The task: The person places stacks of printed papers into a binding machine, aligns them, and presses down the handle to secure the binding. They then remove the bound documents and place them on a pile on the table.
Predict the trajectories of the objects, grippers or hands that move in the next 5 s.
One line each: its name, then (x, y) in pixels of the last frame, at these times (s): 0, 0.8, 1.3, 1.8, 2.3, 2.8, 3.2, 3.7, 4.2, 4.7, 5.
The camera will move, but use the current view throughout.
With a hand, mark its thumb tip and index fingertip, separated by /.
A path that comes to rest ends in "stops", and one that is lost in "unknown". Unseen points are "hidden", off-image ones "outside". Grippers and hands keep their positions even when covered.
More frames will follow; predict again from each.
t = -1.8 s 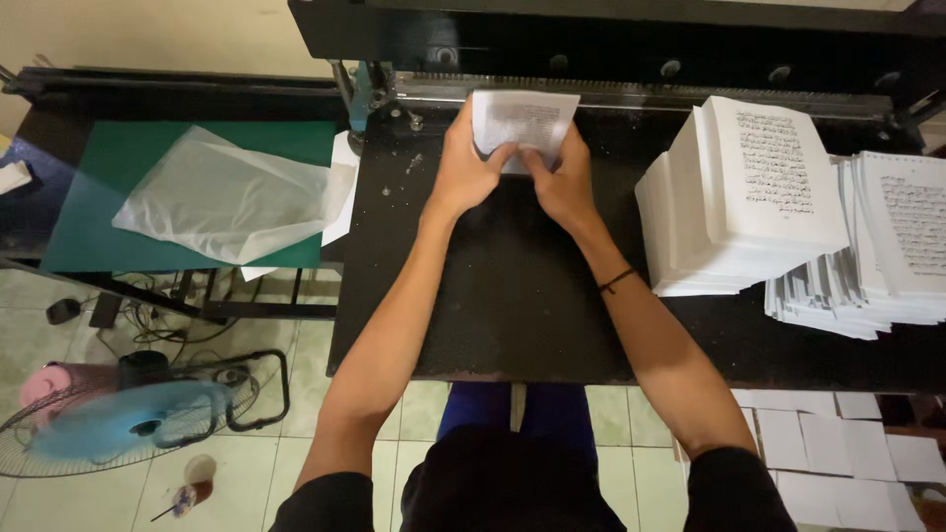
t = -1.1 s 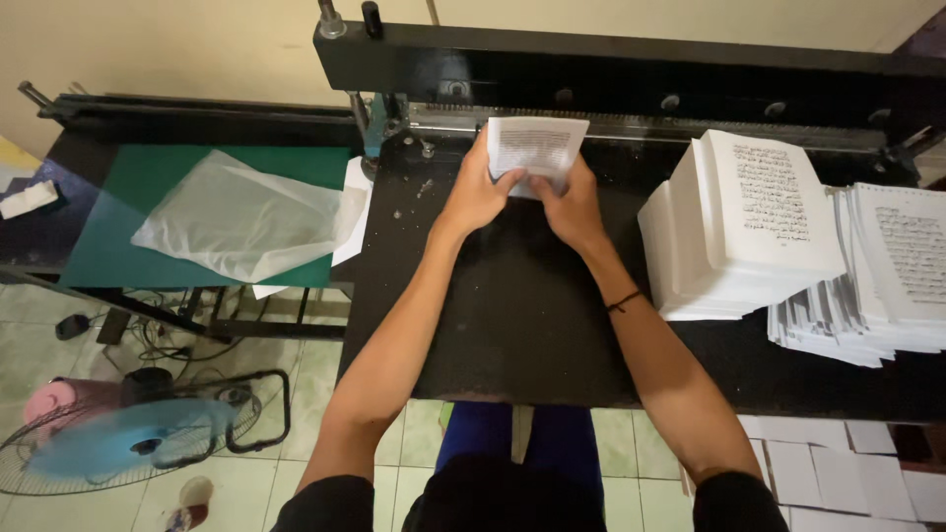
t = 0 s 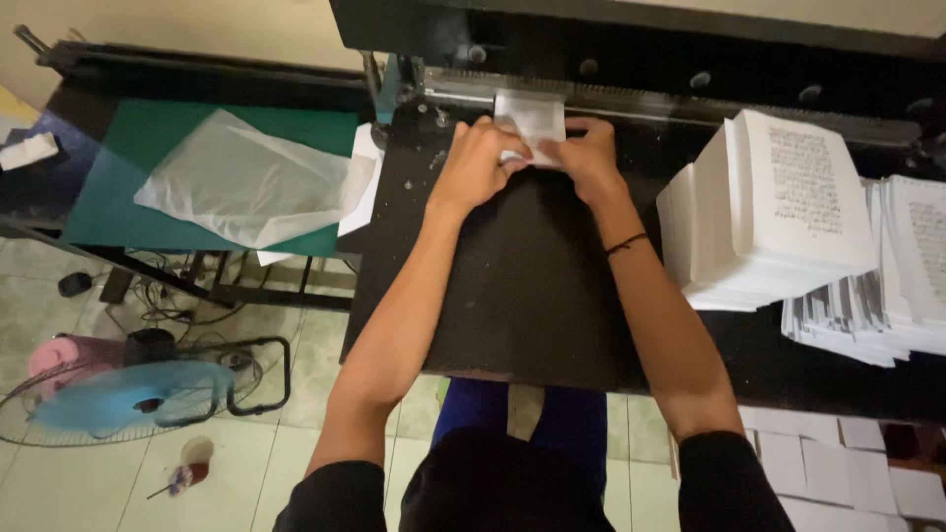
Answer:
bundle of printed pages: (531, 124) (528, 127) (529, 127) (528, 127) (550, 125) (571, 124) (593, 150) (715, 215) outside outside outside
left hand: (520, 168)/(524, 164) (516, 164)/(517, 160) (512, 169)/(512, 162) (513, 170)/(514, 158) (558, 134)/(524, 99) (565, 136)/(550, 97) (577, 151)/(578, 113) (633, 230)/(647, 216) (630, 214)/(634, 212) (634, 221)/(639, 218) (640, 228)/(646, 224)
right hand: (539, 141)/(563, 124) (544, 157)/(562, 122) (546, 159)/(562, 122) (544, 151)/(566, 121) (566, 175)/(577, 149) (598, 169)/(624, 110) (612, 189)/(641, 126) (754, 266)/(791, 202) (906, 430)/outside outside (904, 221)/(906, 213)

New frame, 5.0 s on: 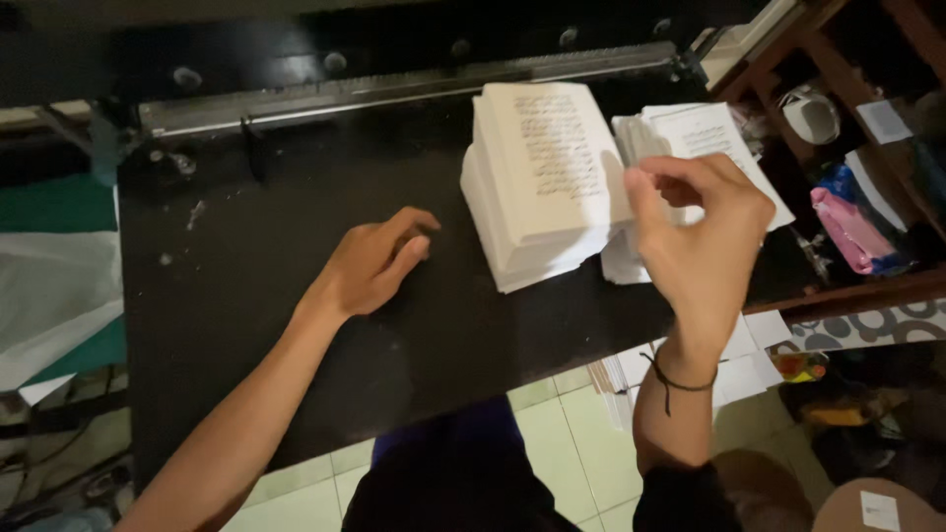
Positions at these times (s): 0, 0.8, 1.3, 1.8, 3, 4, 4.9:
bundle of printed pages: (553, 157) (553, 157) (553, 143) (503, 152) (336, 141) (301, 141) (296, 141)
left hand: (422, 242)/(438, 227) (425, 244)/(434, 234) (425, 242)/(435, 232) (331, 220)/(409, 172) (327, 174)/(289, 118) (295, 192)/(296, 185) (290, 198)/(285, 185)
right hand: (635, 177)/(636, 167) (533, 236)/(527, 214) (541, 218)/(521, 190) (564, 241)/(528, 168) (342, 179)/(335, 135) (315, 162)/(337, 135) (323, 174)/(331, 124)

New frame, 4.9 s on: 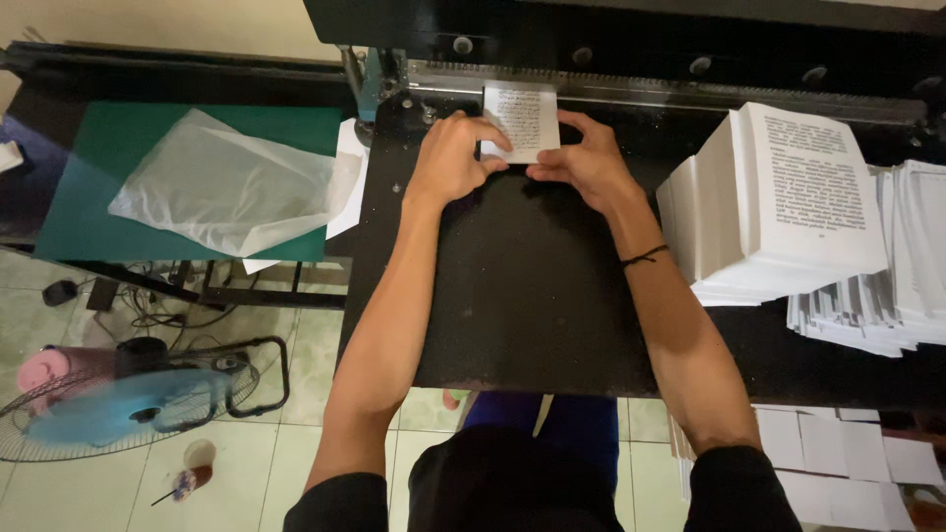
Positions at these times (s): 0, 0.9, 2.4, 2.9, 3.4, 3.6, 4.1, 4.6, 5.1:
bundle of printed pages: (522, 121) (525, 118) (709, 291) outside (943, 229) stops
left hand: (505, 168)/(507, 155) (522, 173)/(519, 126) (630, 237)/(652, 189) (630, 226)/(648, 198) (647, 228)/(654, 200) (648, 223)/(657, 197) (647, 229)/(656, 203) stops
right hand: (538, 154)/(554, 113) (536, 138)/(560, 117) (756, 412)/(781, 317) outside outside (908, 232)/outside (823, 256)/(810, 240) (789, 259)/(788, 232) (824, 249)/(811, 202)

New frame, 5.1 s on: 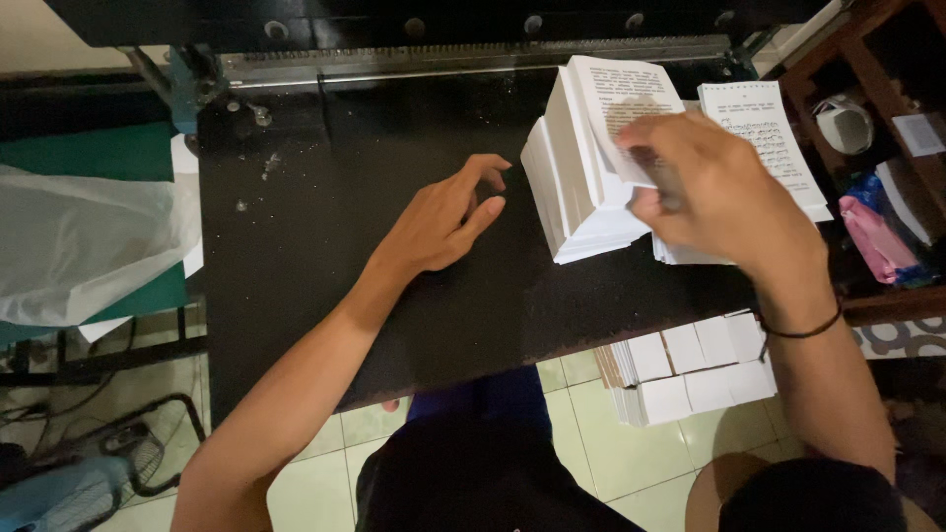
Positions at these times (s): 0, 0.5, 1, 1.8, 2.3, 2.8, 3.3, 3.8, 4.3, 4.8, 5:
bundle of printed pages: (633, 118) (470, 117) (392, 113) (394, 109) (391, 108) (372, 114) (366, 100) stops
left hand: (500, 200)/(504, 170) (456, 144)/(447, 66) (391, 138)/(345, 75) (388, 135)/(358, 75) (378, 145)/(335, 93) (376, 170)/(367, 146) (370, 146)/(365, 138) (359, 154)/(356, 143) stops
right hand: (647, 185)/(628, 144) (452, 219)/(423, 201) (397, 145)/(403, 99) (400, 141)/(395, 108) (409, 148)/(423, 107) (386, 136)/(415, 106) (376, 117)/(406, 89) (392, 131)/(408, 95) stops

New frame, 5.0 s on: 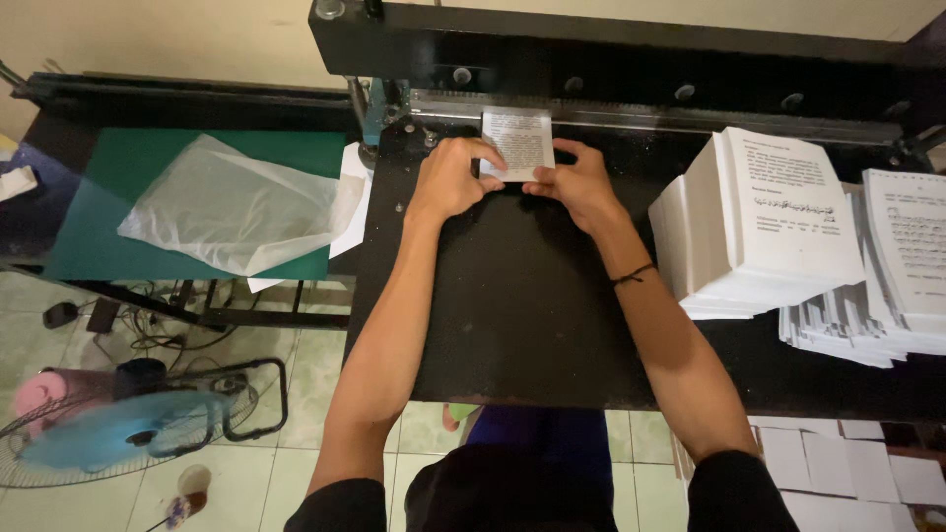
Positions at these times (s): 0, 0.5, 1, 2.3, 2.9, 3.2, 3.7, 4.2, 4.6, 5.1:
bundle of printed pages: (517, 143) (561, 149) (610, 187) outside (938, 237) stops
bundle of printed pages: (791, 201) (791, 201) (791, 201) (791, 201) (791, 201) (791, 201) (791, 201) (791, 190) (675, 186) (566, 156)
left hand: (499, 186)/(505, 172) (558, 142)/(525, 113) (601, 209)/(596, 159) (615, 211)/(607, 196) (606, 213)/(605, 197) (614, 218)/(612, 200) (608, 218)/(608, 196) (612, 218)/(608, 198) (629, 177)/(651, 135) (562, 168)/(532, 117)
right hand: (534, 172)/(554, 143) (575, 200)/(590, 167) (620, 234)/(657, 197) outside (883, 235)/(872, 217) (786, 265)/(783, 242) (776, 269)/(775, 241) (794, 255)/(780, 207) (670, 277)/(648, 241) (567, 176)/(585, 141)

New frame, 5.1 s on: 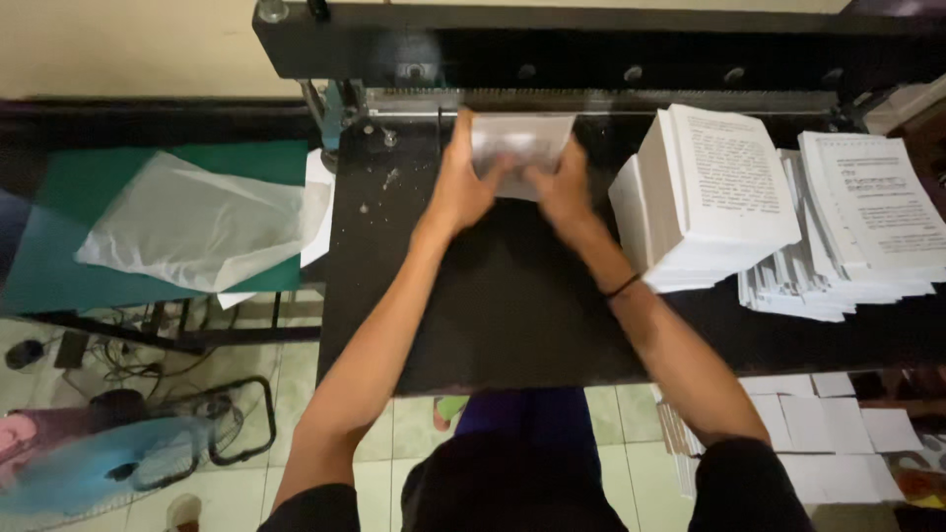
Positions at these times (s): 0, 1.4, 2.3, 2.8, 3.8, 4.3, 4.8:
bundle of printed pages: (520, 152) (506, 155) (475, 149) stops
left hand: (515, 163)/(482, 116) (486, 182)/(493, 166) (483, 198)/(469, 167) (468, 185)/(470, 176) (461, 187)/(461, 179) stops
right hand: (523, 171)/(537, 136) (510, 184)/(519, 156) (492, 171)/(511, 147) stops

